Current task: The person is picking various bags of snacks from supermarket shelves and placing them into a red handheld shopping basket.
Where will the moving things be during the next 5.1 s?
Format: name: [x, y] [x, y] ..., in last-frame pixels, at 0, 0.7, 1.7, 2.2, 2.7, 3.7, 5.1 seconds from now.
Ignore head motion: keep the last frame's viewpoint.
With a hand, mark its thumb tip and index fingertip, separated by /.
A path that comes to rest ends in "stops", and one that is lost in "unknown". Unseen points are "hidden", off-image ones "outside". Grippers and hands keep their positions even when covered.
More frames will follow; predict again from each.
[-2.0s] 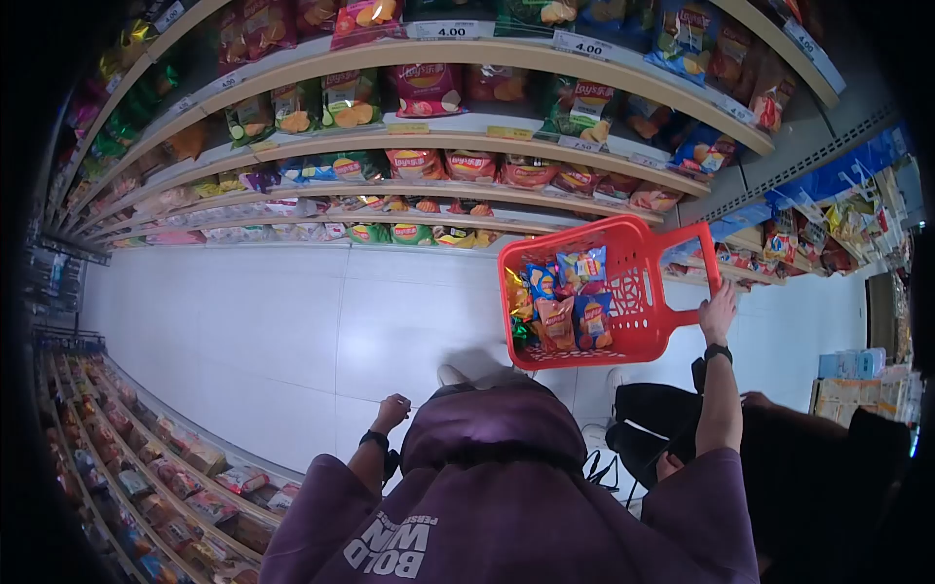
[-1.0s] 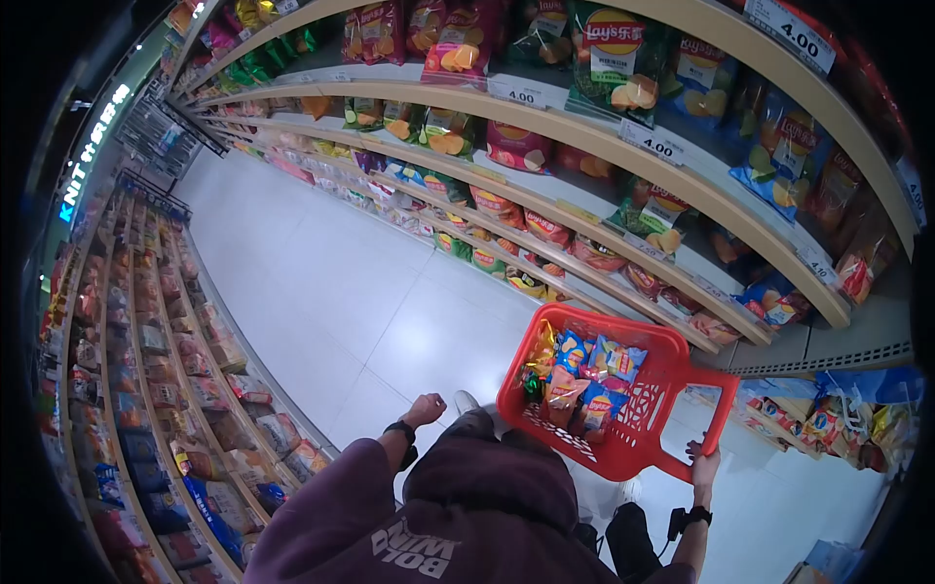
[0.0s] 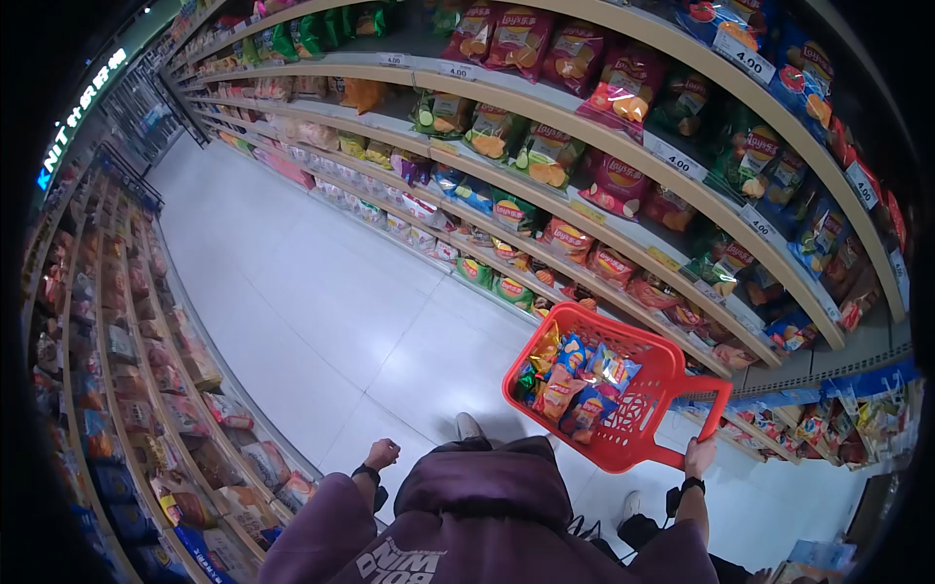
red shopping basket: [599, 385] [585, 368] [591, 362] [592, 363] [590, 363] [604, 379] [604, 379]
pink Lay's chip bag: [615, 185] [615, 185] [617, 197] [616, 200] [619, 205] [586, 263] [578, 279]
left hand: [399, 447]/[396, 450] [424, 411]/[420, 414] [616, 178]/[601, 159] [629, 188]/[611, 184] [614, 169]/[610, 174] [576, 259]/[560, 250] [577, 282]/[570, 262]
right hand: [695, 442]/[714, 432] [682, 428]/[697, 426] [686, 409]/[692, 409] [686, 409]/[692, 410] [685, 410]/[690, 409] [586, 288]/[598, 266] [599, 270]/[612, 253]

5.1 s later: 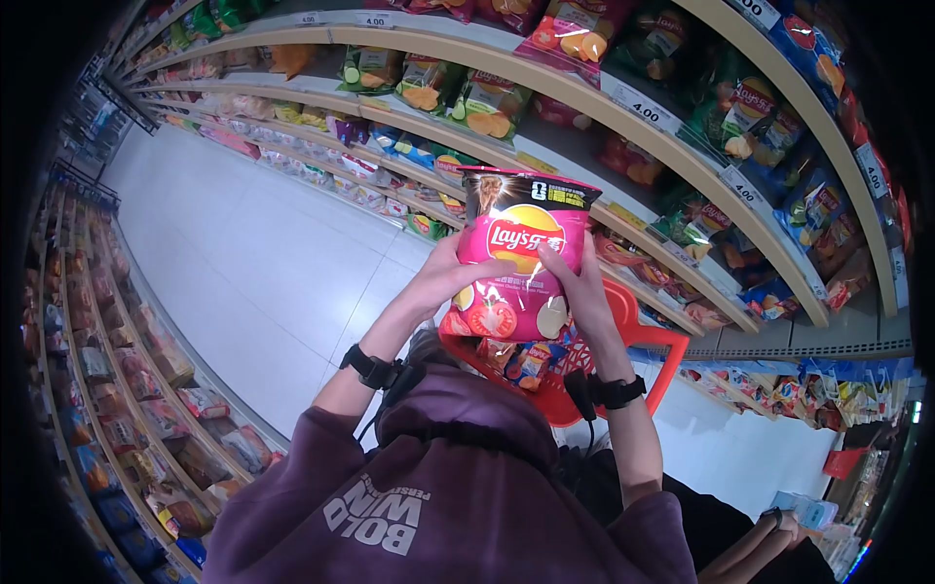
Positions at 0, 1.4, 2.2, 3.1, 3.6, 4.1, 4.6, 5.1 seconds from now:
pink Lay's chip bag: [519, 255] [523, 252] [525, 265] [547, 273] [478, 328] [481, 357] [489, 322] [481, 322]
left hand: [512, 268]/[506, 238] [511, 269]/[507, 246] [515, 263]/[513, 241] [513, 284]/[518, 264] [476, 318]/[470, 321] [489, 348]/[473, 348] [484, 331]/[473, 312] [482, 329]/[493, 308]
right hand: [540, 251]/[560, 224] [559, 259]/[556, 240] [556, 260]/[562, 239] [548, 286]/[563, 260] [491, 336]/[488, 323] [494, 355]/[506, 352] [489, 332]/[517, 323] [479, 335]/[493, 328]

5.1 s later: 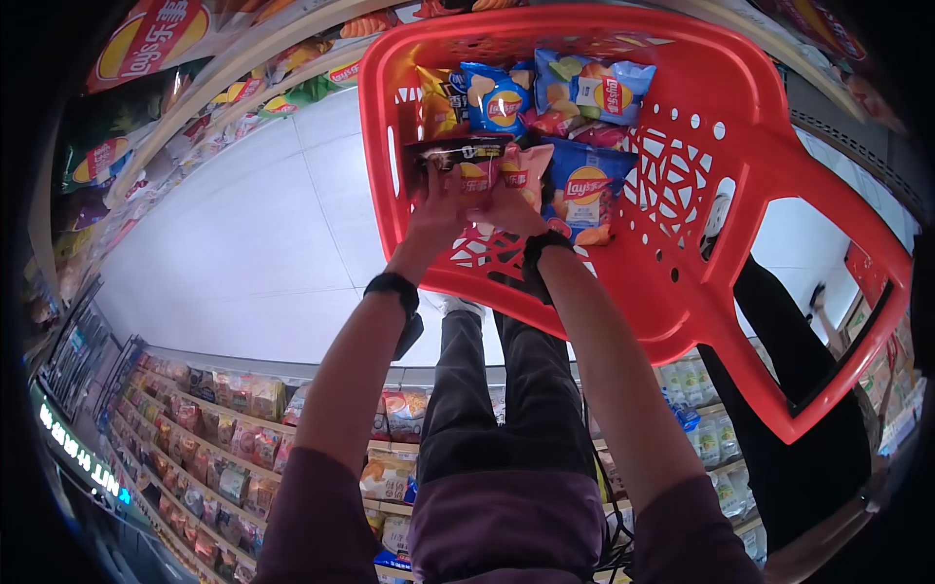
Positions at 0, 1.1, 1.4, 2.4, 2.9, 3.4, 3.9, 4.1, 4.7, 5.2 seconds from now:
red shopping basket: [577, 175] [571, 220] [575, 181] [525, 189] [509, 195] [491, 209] [471, 216] [485, 236] stops
pink Lay's chip bag: [460, 175] [410, 233] stops
left hand: [461, 210]/[456, 162] [368, 413]/[369, 402] [404, 423]/[408, 422] [328, 431]/[337, 431] [227, 369]/[234, 369] [190, 344]/[195, 340] [212, 361]/[219, 358] [191, 347]/[197, 341] [231, 393]/[235, 389] [204, 368]/[209, 362]
right hand: [466, 211]/[484, 173] [841, 406]/[894, 394] [826, 378]/[861, 362] [720, 444]/[751, 451] [735, 424]/[772, 422] [731, 414]/[779, 437] [703, 405]/[775, 454] [417, 272]/[476, 224] [283, 374]/[286, 354] [306, 387]/[315, 370]

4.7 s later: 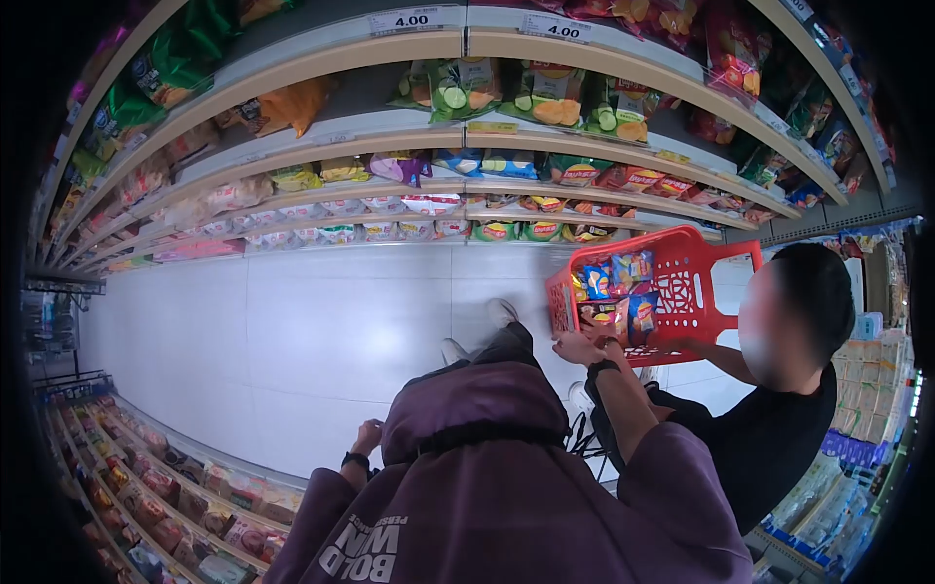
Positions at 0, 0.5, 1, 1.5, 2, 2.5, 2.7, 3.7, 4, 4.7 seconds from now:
left hand: [386, 421]/[382, 424] [375, 380]/[375, 382] [380, 392]/[379, 394] [378, 401]/[377, 401] [381, 385]/[380, 387] [379, 403]/[378, 403] [384, 392]/[383, 393] [382, 398]/[381, 399] stops
right hand: [555, 348]/[555, 339] [562, 365]/[564, 357] [554, 366]/[556, 356] [563, 379]/[565, 372] stops

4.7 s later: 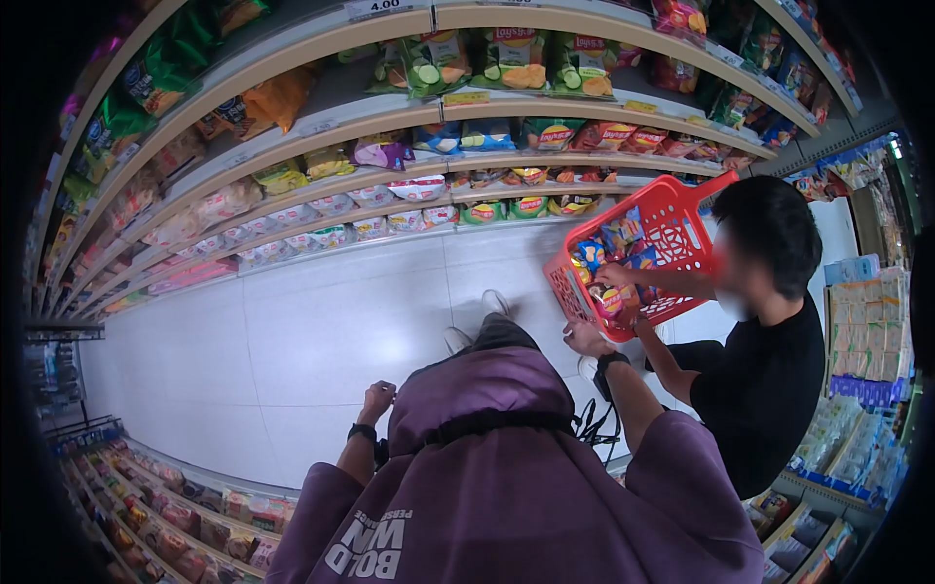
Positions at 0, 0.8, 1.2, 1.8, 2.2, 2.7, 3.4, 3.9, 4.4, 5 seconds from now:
red shopping basket: [634, 258] [634, 258] [634, 258] [634, 258] [634, 258] [639, 255] [635, 260] [617, 254] [598, 248] [597, 241]
left hand: [392, 386]/[392, 388] [391, 383]/[389, 385] [392, 386]/[390, 388] [406, 383]/[403, 386] [451, 363]/[447, 368] [494, 331]/[489, 335] [497, 366]/[491, 370] [496, 376]/[492, 382] [519, 246]/[510, 251] [608, 80]/[568, 85]
right hand: [566, 340]/[566, 331] [564, 337]/[565, 330] [565, 339]/[565, 331] [598, 308]/[600, 300] [658, 280]/[658, 270] [753, 251]/[761, 231] [744, 230]/[755, 231] [732, 247]/[736, 247] [711, 246]/[717, 244] [710, 239]/[716, 236]

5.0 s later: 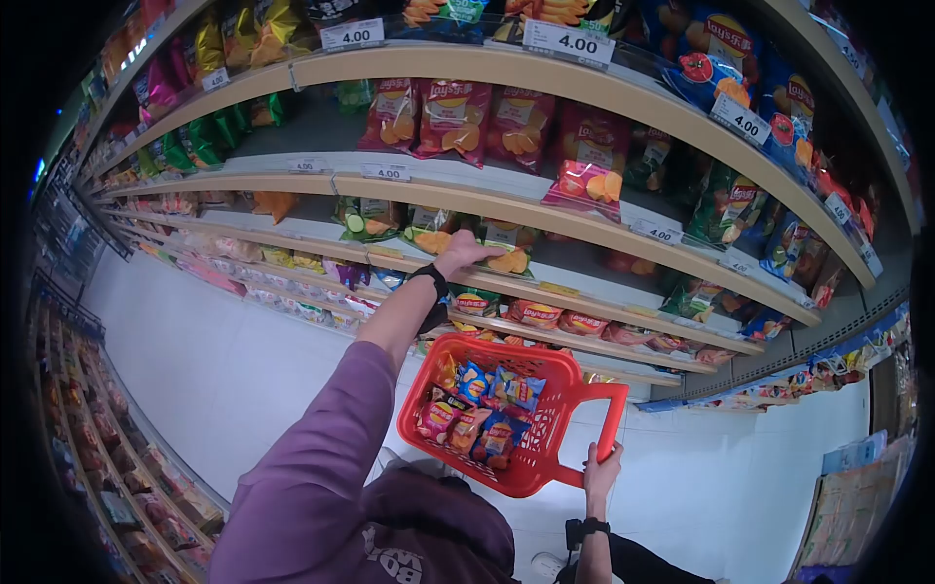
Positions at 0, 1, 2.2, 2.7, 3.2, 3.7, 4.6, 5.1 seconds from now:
green Lay's chip bag: [507, 248] [478, 349] [474, 360] [432, 366] [479, 370] [439, 377] [441, 412] [449, 434]
left hand: [505, 258]/[474, 257] [466, 373]/[464, 353] [428, 396]/[432, 366] [404, 391]/[407, 365] [429, 447]/[438, 394] [419, 413]/[401, 368] [425, 413]/[437, 411] [439, 438]/[425, 426]
right hand: [595, 447]/[609, 444] [540, 430]/[563, 407] [450, 393]/[473, 361] [462, 382]/[462, 358] [500, 382]/[469, 371] [452, 392]/[470, 364] [427, 425]/[441, 406] [449, 450]/[450, 439]

